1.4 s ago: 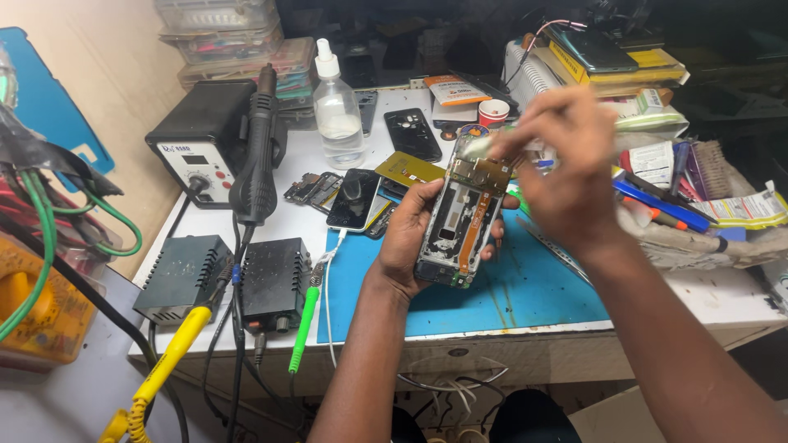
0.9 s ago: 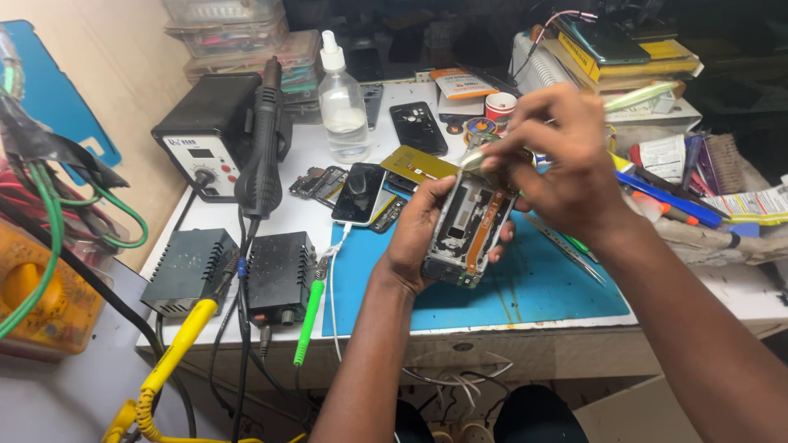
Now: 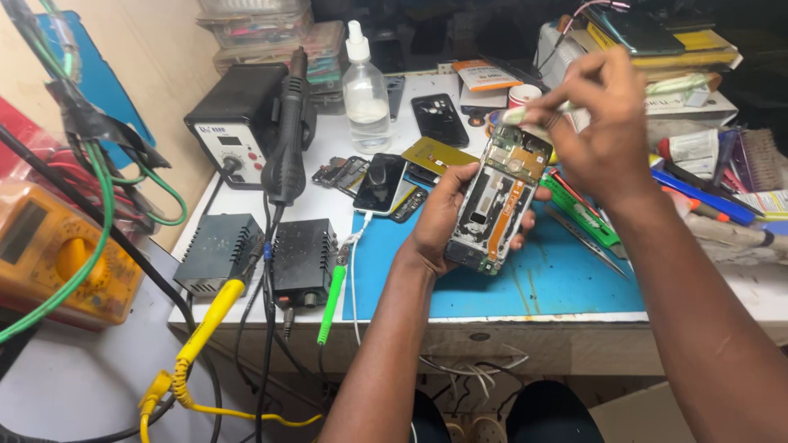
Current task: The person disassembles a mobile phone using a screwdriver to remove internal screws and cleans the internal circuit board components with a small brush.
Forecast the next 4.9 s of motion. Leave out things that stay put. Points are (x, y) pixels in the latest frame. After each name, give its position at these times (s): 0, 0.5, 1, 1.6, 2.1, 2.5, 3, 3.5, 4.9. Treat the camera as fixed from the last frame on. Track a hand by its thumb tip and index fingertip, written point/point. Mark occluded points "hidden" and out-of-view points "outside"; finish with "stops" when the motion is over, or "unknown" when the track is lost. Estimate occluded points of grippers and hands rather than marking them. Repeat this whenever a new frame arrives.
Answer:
opened smartphone with exposed circuit board: (499, 201) (482, 194) (482, 197) (479, 220) (471, 202) (426, 187) (431, 188) (431, 185) (407, 188)
pale green toothbrush: (585, 103) (570, 126) (554, 147) (548, 155) (566, 144) (546, 152) (537, 156) (520, 174) (499, 208)
left hand: (476, 161)/(539, 170) (455, 160)/(517, 158) (457, 165)/(516, 173) (462, 172)/(510, 189) (447, 170)/(503, 169) (391, 169)/(432, 145) (396, 168)/(440, 146) (394, 165)/(435, 144) (324, 158)/(401, 136)
right hand: (521, 123)/(528, 113) (554, 107)/(552, 99) (544, 141)/(521, 113) (520, 158)/(499, 132) (546, 129)/(547, 99) (532, 149)/(516, 115) (524, 138)/(526, 131) (507, 156)/(509, 140) (467, 211)/(470, 204)

